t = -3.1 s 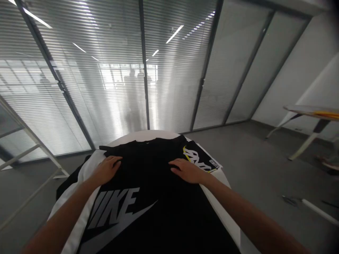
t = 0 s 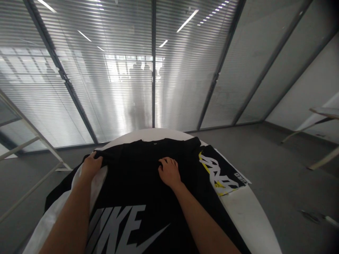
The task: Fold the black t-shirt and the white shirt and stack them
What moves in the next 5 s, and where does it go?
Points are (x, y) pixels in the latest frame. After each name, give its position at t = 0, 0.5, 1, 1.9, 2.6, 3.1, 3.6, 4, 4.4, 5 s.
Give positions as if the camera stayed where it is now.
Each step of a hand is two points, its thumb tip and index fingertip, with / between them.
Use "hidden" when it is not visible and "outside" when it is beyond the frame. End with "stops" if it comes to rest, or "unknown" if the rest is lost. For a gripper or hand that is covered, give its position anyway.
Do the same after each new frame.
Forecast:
black Nike t-shirt: (151, 201) (151, 199) (155, 197) (157, 199) (157, 198) (158, 197) (158, 196) (158, 196) (158, 196) (160, 193)
left hand: (101, 157)/(98, 152) (101, 153)/(98, 145) (123, 143)/(124, 133) (134, 157)/(133, 150) (139, 149)/(135, 144) (138, 151)/(137, 146) (150, 167)/(146, 159) stops
right hand: (161, 166)/(159, 161) (161, 166)/(159, 161) (161, 166)/(159, 161) (161, 166)/(159, 161) (161, 166)/(159, 161) (161, 166)/(160, 161) (162, 166)/(159, 161) (161, 166)/(159, 161) (165, 169)/(161, 166) (199, 140)/(201, 143)

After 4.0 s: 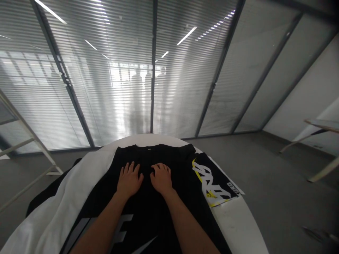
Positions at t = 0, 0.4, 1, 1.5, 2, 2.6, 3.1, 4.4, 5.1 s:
right hand: (153, 172)/(151, 167) (156, 176)/(152, 172) (193, 146)/(195, 150) (188, 150)/(189, 151) unknown

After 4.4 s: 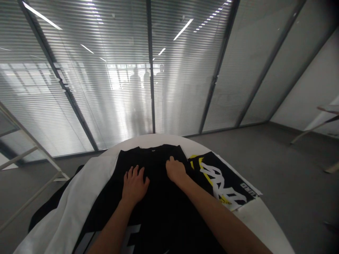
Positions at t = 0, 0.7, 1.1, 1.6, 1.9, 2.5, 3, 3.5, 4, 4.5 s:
black Nike t-shirt: (156, 208) (155, 208) (154, 207) (156, 209) (156, 208) (155, 209) (155, 208) (157, 204) (161, 202) (158, 201)
left hand: (146, 178)/(143, 168) (146, 177)/(143, 168) (145, 177)/(143, 168) (145, 178)/(143, 168) (146, 178)/(143, 168) (146, 177)/(143, 168) (146, 177)/(143, 168) (149, 162)/(149, 165) (155, 161)/(152, 165) (170, 148)/(167, 151)
right hand: (170, 166)/(169, 166) (166, 163)/(168, 155) (170, 152)/(171, 147) (168, 153)/(172, 147) (176, 156)/(176, 154) (183, 157)/(180, 152) (181, 157)/(183, 162) (180, 156)/(176, 153) (175, 158)/(171, 154) (170, 162)/(168, 159)

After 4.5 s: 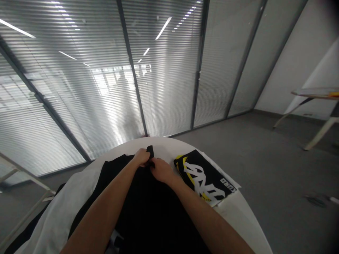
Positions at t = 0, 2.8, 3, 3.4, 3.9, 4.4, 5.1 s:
black Nike t-shirt: (142, 210) outside outside outside outside outside outside
left hand: (153, 153)/(151, 155) outside outside outside unknown
right hand: (153, 167)/(151, 164) outside outside unknown

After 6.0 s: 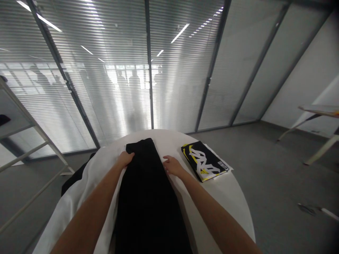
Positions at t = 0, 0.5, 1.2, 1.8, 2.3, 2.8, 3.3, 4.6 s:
black Nike t-shirt: (148, 198) (149, 190) (158, 186) (156, 186) (157, 185) (158, 185) (159, 181) (159, 169)
right hand: (164, 164)/(162, 158) (162, 154)/(161, 155) (171, 147)/(171, 142) (162, 160)/(161, 153) (168, 150)/(168, 145) (168, 146)/(169, 146) (170, 146)/(169, 145) (174, 138)/(177, 136)

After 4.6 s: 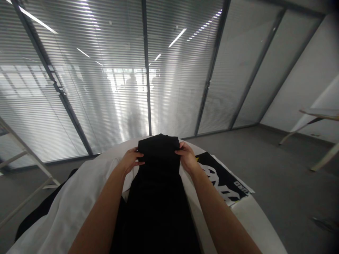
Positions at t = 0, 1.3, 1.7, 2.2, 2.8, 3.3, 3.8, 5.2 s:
black Nike t-shirt: (158, 196) (156, 203) (154, 209) (152, 215) (153, 218) (156, 222) (154, 224) (154, 226)
left hand: (145, 155)/(145, 148) (142, 155)/(143, 148) (141, 165)/(147, 156) (138, 161)/(144, 160) (144, 171)/(143, 166) (142, 178)/(139, 169) (136, 173)/(141, 171) (139, 171)/(137, 166)
right hand: (176, 151)/(180, 149) (174, 150)/(172, 146) (178, 163)/(174, 162) (168, 167)/(164, 165) (163, 163)/(165, 159) (170, 161)/(169, 157) (168, 166)/(168, 162) (172, 169)/(173, 164)

